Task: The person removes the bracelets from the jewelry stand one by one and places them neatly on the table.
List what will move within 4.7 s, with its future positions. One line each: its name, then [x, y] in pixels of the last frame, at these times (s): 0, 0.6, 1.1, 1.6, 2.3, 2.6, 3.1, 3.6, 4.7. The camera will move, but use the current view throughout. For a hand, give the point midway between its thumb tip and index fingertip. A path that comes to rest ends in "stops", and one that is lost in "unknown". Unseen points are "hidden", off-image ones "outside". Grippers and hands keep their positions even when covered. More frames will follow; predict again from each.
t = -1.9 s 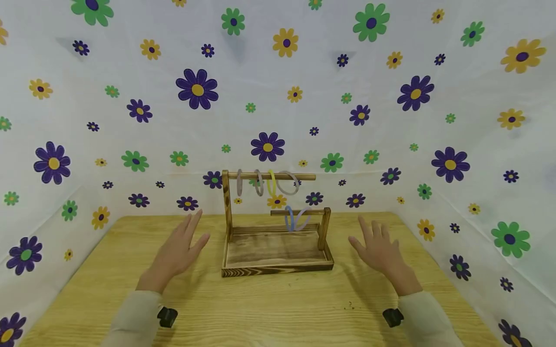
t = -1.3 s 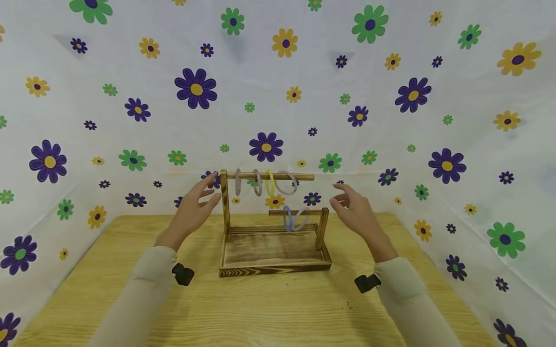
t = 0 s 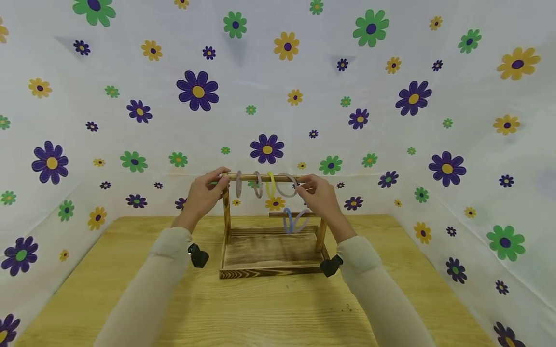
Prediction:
pale gray translucent bracelet: [287, 185] [286, 185] [286, 184] [288, 185] [289, 185] [289, 185] [290, 186] [293, 186] [328, 189]
right hand: [298, 184] [293, 185] [290, 186] [292, 186] [292, 186] [293, 186] [294, 186] [298, 185] [333, 187]

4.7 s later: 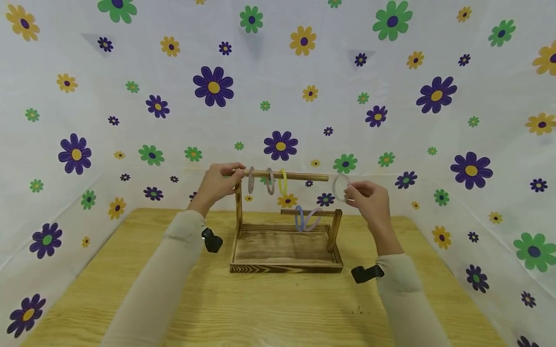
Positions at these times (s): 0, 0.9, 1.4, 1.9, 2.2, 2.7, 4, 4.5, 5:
pale gray translucent bracelet: [341, 188] [363, 218] [366, 233] [358, 246] [357, 252] [358, 258] [358, 265] stops
right hand: [347, 186] [371, 212] [373, 225] [366, 236] [366, 242] [365, 249] [365, 257] stops

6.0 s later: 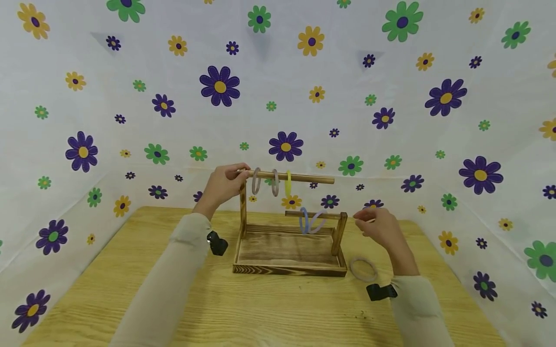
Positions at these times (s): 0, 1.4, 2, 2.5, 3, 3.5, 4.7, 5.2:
right hand: [354, 219] [320, 201] [308, 196] [301, 193] [295, 191] [291, 189] [294, 189] [298, 186]

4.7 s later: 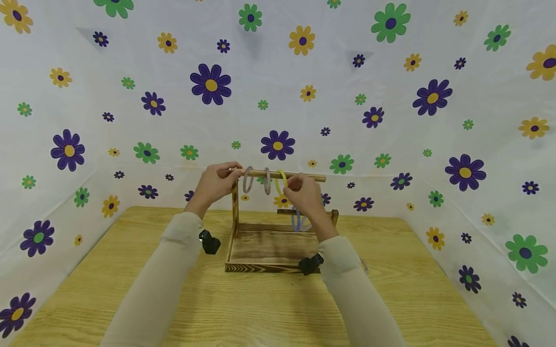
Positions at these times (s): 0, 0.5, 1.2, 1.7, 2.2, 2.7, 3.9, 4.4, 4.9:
yellow bracelet: [281, 183] [284, 183] [289, 183] [292, 183] [297, 184] [300, 184] [313, 186] [318, 187] [324, 188]
right hand: [286, 187] [290, 184] [295, 184] [299, 184] [304, 184] [309, 184] [321, 184] [327, 184] [333, 185]

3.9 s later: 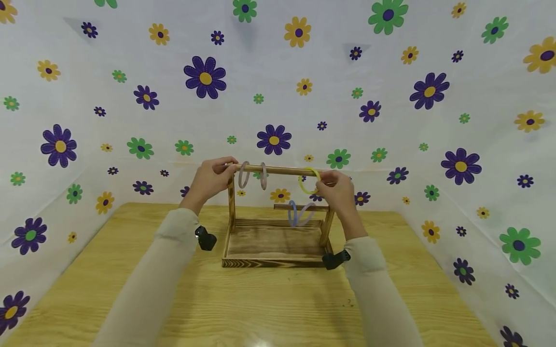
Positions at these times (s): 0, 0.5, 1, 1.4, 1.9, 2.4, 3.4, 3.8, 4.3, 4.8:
yellow bracelet: [310, 181] [315, 182] [321, 183] [326, 184] [330, 186] [334, 188] [340, 196] [341, 200] [344, 205] [349, 215]
right hand: [318, 180] [323, 180] [330, 181] [334, 182] [339, 185] [343, 187] [348, 194] [350, 198] [353, 202] [357, 211]

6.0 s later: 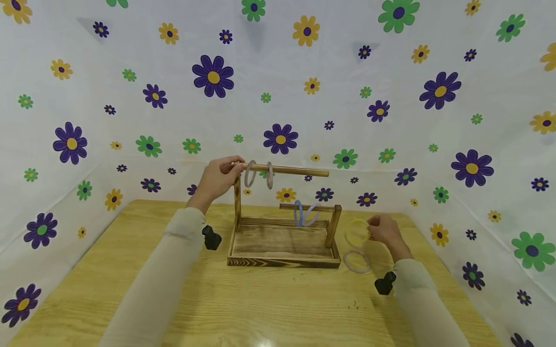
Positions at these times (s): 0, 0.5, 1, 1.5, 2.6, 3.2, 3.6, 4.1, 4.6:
yellow bracelet: [358, 230] [359, 233] [359, 238] [360, 239] stops
right hand: [367, 224] [368, 226] [369, 230] [370, 234] [371, 239] [372, 232] [365, 211] [358, 186] [331, 180]

